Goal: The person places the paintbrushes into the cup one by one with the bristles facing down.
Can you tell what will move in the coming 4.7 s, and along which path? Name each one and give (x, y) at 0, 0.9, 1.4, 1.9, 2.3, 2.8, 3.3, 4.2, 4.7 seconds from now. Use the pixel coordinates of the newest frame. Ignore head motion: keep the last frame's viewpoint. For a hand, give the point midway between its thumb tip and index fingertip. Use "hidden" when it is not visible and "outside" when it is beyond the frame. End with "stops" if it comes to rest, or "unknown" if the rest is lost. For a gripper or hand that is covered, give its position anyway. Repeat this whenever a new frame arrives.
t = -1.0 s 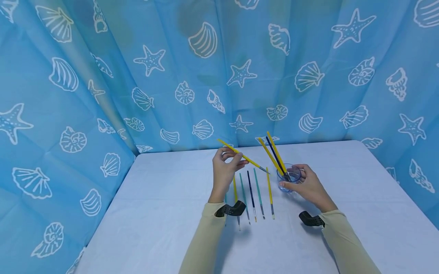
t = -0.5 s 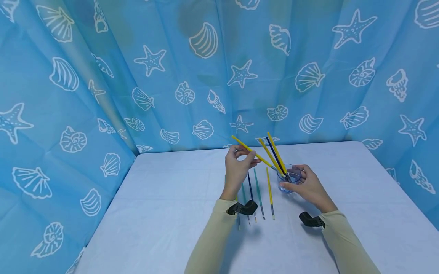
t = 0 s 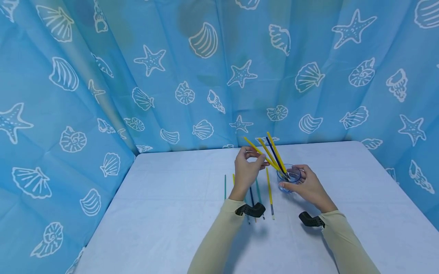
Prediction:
yellow paintbrush: (266, 158) (270, 160) (274, 163) stops
left hand: (263, 152) (270, 155) (271, 157) (265, 161) (247, 164) (227, 167) (225, 176) (227, 187) (226, 187)

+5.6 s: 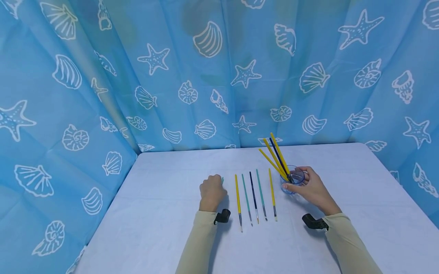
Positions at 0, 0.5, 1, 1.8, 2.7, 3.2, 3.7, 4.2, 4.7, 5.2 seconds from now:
teal paintbrush: (217, 199) (219, 194) (228, 184) (235, 171) (252, 165) (263, 165) (270, 164) (272, 165) (275, 168) (276, 169)
left hand: (226, 186) (223, 177) (225, 166) (227, 159) (242, 156) (251, 154) (261, 154) (266, 157) (271, 159) (272, 161)

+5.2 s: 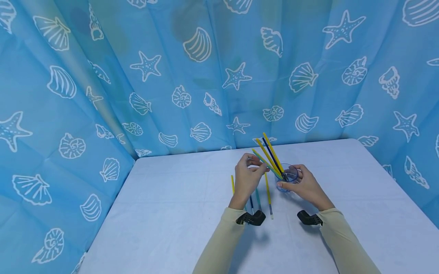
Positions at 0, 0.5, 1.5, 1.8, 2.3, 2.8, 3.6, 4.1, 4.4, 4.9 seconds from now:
yellow paintbrush: (235, 201) (235, 201) (235, 201) (235, 201) (235, 202) (229, 199) (233, 201) (240, 197) (240, 194) (243, 184)
left hand: (265, 161) (262, 162) (239, 172) (237, 179) (238, 189) (237, 189) (238, 185) (238, 178) (238, 174) (237, 168)

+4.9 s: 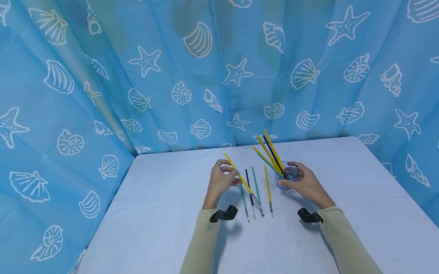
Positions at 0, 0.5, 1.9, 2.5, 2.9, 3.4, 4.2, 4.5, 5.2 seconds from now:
yellow paintbrush: (244, 182) (247, 175) (259, 163) (263, 160) (265, 160) (268, 161) (271, 168) stops
left hand: (238, 166) (238, 162) (250, 153) (257, 152) (261, 153) (265, 155) (265, 157) (258, 155) (234, 160)

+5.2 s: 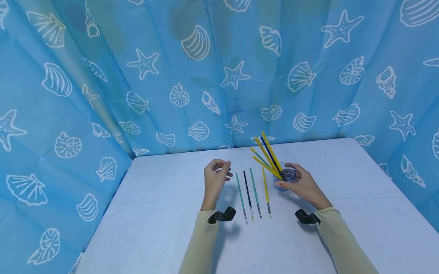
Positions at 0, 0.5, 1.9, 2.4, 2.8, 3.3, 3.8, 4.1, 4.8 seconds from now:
teal paintbrush: (241, 199) (241, 199) (232, 199) (225, 198) (225, 199) (229, 192) (233, 183) (237, 175) (245, 168)
left hand: (232, 162) (233, 169) (238, 189) (233, 190) (230, 185) (229, 172) (228, 165) (231, 162) (239, 161)

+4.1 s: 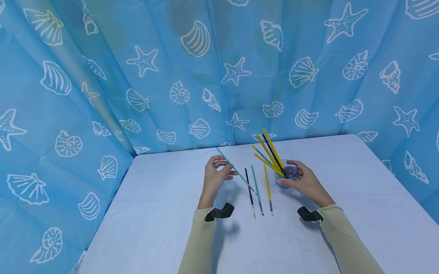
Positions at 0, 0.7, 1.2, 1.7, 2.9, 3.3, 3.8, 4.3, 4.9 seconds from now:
teal paintbrush: (238, 173) (246, 165) (252, 164) (258, 161) (266, 159) (267, 160) (270, 165) stops
left hand: (232, 160) (240, 159) (245, 157) (250, 154) (262, 152) (265, 154) (264, 155) (255, 153) (247, 168)

